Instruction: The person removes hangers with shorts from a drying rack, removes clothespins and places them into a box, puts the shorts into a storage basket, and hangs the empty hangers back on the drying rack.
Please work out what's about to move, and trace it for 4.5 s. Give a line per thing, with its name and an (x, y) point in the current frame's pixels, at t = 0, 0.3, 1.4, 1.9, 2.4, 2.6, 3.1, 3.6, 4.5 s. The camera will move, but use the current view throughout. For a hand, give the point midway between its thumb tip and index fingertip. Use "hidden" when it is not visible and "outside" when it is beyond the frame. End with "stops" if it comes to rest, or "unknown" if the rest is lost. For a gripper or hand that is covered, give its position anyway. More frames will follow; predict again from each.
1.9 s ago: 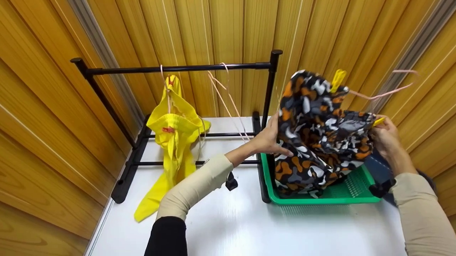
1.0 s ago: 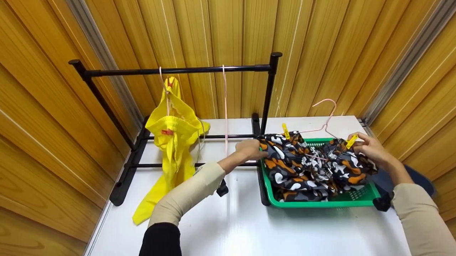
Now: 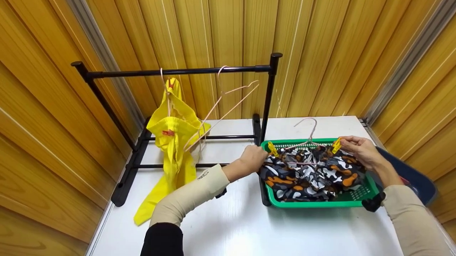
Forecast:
yellow clothespin: (336, 146) (339, 142) hidden hidden hidden hidden (411, 186) stops

